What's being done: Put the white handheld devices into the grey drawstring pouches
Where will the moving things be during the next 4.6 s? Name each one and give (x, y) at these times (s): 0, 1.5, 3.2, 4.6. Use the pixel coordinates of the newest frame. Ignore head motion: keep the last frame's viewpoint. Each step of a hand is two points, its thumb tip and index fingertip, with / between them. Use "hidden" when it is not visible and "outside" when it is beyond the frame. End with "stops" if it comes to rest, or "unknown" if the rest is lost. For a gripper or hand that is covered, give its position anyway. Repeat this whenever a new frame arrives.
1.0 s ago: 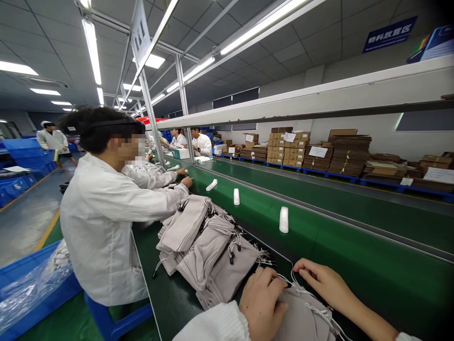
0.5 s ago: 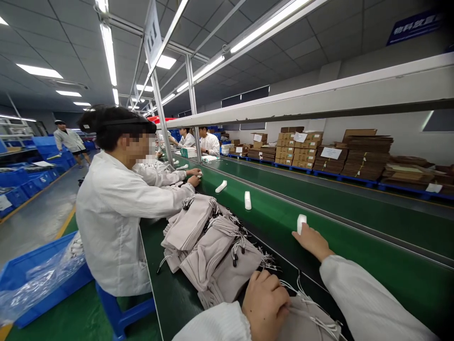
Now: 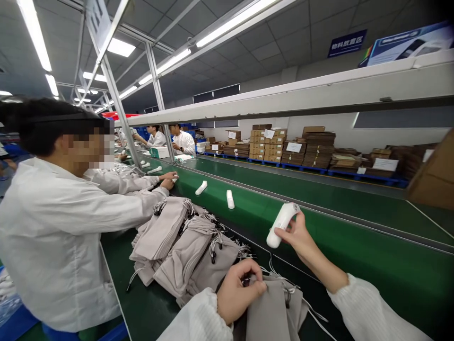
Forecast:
white handheld device: (230, 199) (247, 203) hidden hidden
grey drawstring pouch: (268, 313) (415, 245) stops
left hand: (266, 287)/(260, 285) (249, 289)/(256, 287) (226, 235)/(224, 242) (287, 279)/(286, 265)
right hand: (275, 226)/(292, 204) (248, 215)/(248, 208) unknown

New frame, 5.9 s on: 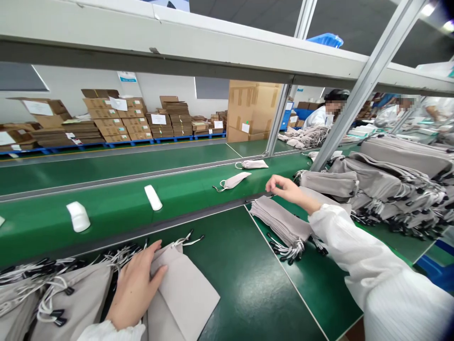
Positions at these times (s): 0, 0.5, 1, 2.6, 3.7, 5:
white handheld device: (153, 197) (153, 197) (153, 197) (153, 197) (201, 190) hidden
grey drawstring pouch: hidden hidden hidden hidden (203, 298) (209, 187)
small stack of grey pouches: (181, 294) (184, 289) (162, 327) (180, 336) outside outside
flat grey drawstring pouch: (278, 218) (279, 218) (237, 254) hidden hidden hidden
left hand: (162, 262)/(160, 243) (162, 267)/(157, 263) (100, 304)/(92, 275) (144, 285)/(154, 258) (160, 268)/(171, 273) (164, 259)/(169, 257)
right hand: (270, 189)/(273, 190) (263, 202)/(263, 201) (219, 208)/(217, 210) (206, 314)/(191, 313) (199, 189)/(200, 168) (211, 164)/(205, 163)

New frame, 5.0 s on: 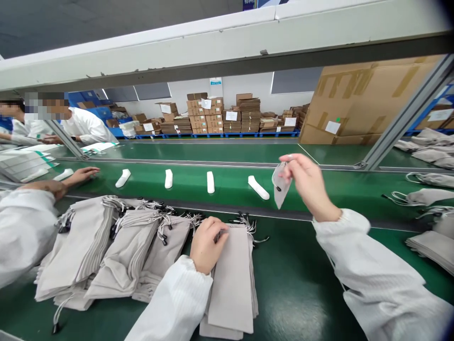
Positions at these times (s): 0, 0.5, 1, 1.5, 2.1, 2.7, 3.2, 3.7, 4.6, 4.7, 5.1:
white handheld device: (211, 182) (211, 182) (211, 182) (211, 182) (235, 177) (229, 203) hidden hidden hidden hidden hidden
white handheld device: (169, 178) (169, 178) (169, 178) (169, 178) (169, 178) (169, 178) (169, 178) (169, 178) (169, 178) (169, 178) (235, 177)
grey drawstring pouch: (282, 185) (415, 178) stops
grey drawstring pouch: (233, 279) (231, 277) (226, 275) (270, 212) (332, 176) stops
grey drawstring pouch: hidden hidden hidden (233, 279) (234, 254) (236, 252) (239, 249) (271, 187) stops
grey drawstring pouch: hidden hidden hidden hidden hidden hidden hidden (232, 275) (254, 267) (246, 264) (243, 261)
left hand: (225, 233)/(229, 233) (224, 233)/(222, 239) (229, 222)/(223, 225) (224, 225)/(227, 218) (224, 228)/(225, 229) unknown
right hand: (288, 161)/(280, 159) (259, 191)/(256, 177) (230, 215)/(222, 215) (299, 166)/(298, 174) (236, 183)/(238, 179) (228, 209)/(232, 177) (269, 202)/(273, 213) (231, 176)/(226, 172) (237, 217)/(237, 216) (235, 204)/(235, 204) (238, 186)/(240, 180)

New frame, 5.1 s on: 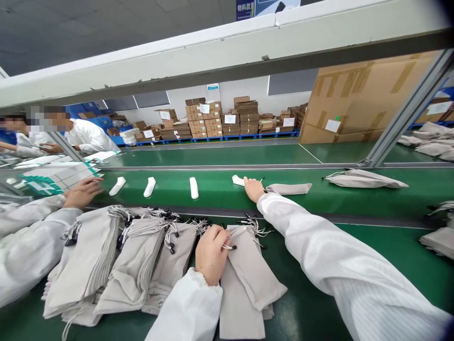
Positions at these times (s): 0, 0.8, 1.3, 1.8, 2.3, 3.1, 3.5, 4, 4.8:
white handheld device: (239, 180) (248, 190) hidden hidden hidden hidden hidden hidden hidden
white handheld device: (194, 188) (194, 188) (194, 188) (194, 188) (230, 188) (247, 192) (246, 214) hidden hidden
white handheld device: (150, 187) (150, 187) (150, 187) (150, 187) (150, 187) (150, 187) (150, 187) (150, 187) (210, 196)
grey drawstring pouch: (254, 267) (258, 269) (249, 290) (257, 265) (300, 192) stops
grey drawstring pouch: hidden hidden hidden hidden (262, 238) (262, 238) (255, 289) (264, 269) (293, 196)
left hand: (226, 238)/(230, 240) (236, 243)/(234, 247) (233, 234)/(229, 238) (199, 217)/(203, 243) (234, 234)/(239, 236) (233, 236)/(237, 243) (237, 234)/(239, 239) (225, 231)/(221, 238) (231, 248)/(230, 243)
right hand: (242, 189)/(244, 183) (244, 192)/(248, 170) (238, 223)/(232, 232) (289, 195)/(294, 195) (231, 187)/(230, 176) (243, 195)/(247, 168) (246, 218)/(241, 203) unknown

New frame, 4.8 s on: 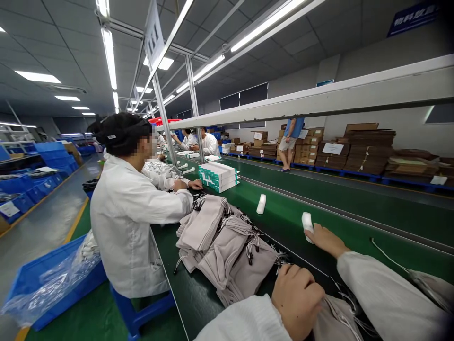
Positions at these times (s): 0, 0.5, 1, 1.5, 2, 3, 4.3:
white handheld device: (307, 225) (345, 228) (415, 278) (414, 281) (415, 286) hidden hidden
white handheld device: (261, 204) (261, 204) (261, 204) (261, 204) (261, 204) (261, 204) (346, 268)
grey drawstring pouch: (337, 322) (337, 322) (337, 322) outside outside (362, 296) outside
left hand: (320, 304)/(320, 296) (305, 286)/(312, 292) (323, 285)/(327, 296) (349, 311)/(340, 314) (353, 305)/(345, 305) (316, 251)/(304, 238) (357, 303)/(336, 294)
right hand: (307, 229)/(312, 232) (334, 235)/(346, 213) (353, 276)/(388, 237) (357, 271)/(377, 242) (363, 273)/(357, 242) outside (350, 269)/(335, 250)

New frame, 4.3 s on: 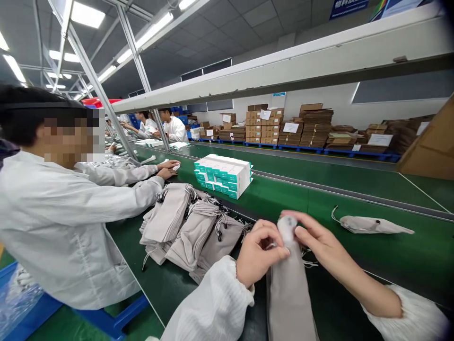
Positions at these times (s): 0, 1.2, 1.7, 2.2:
grey drawstring pouch: (289, 289) outside stops
small stack of grey pouches: (299, 321) (299, 321) (265, 287) (241, 262)
few grey drawstring pouches: hidden hidden outside (303, 323)
right hand: (290, 227)/(282, 215) outside outside outside/(296, 334)

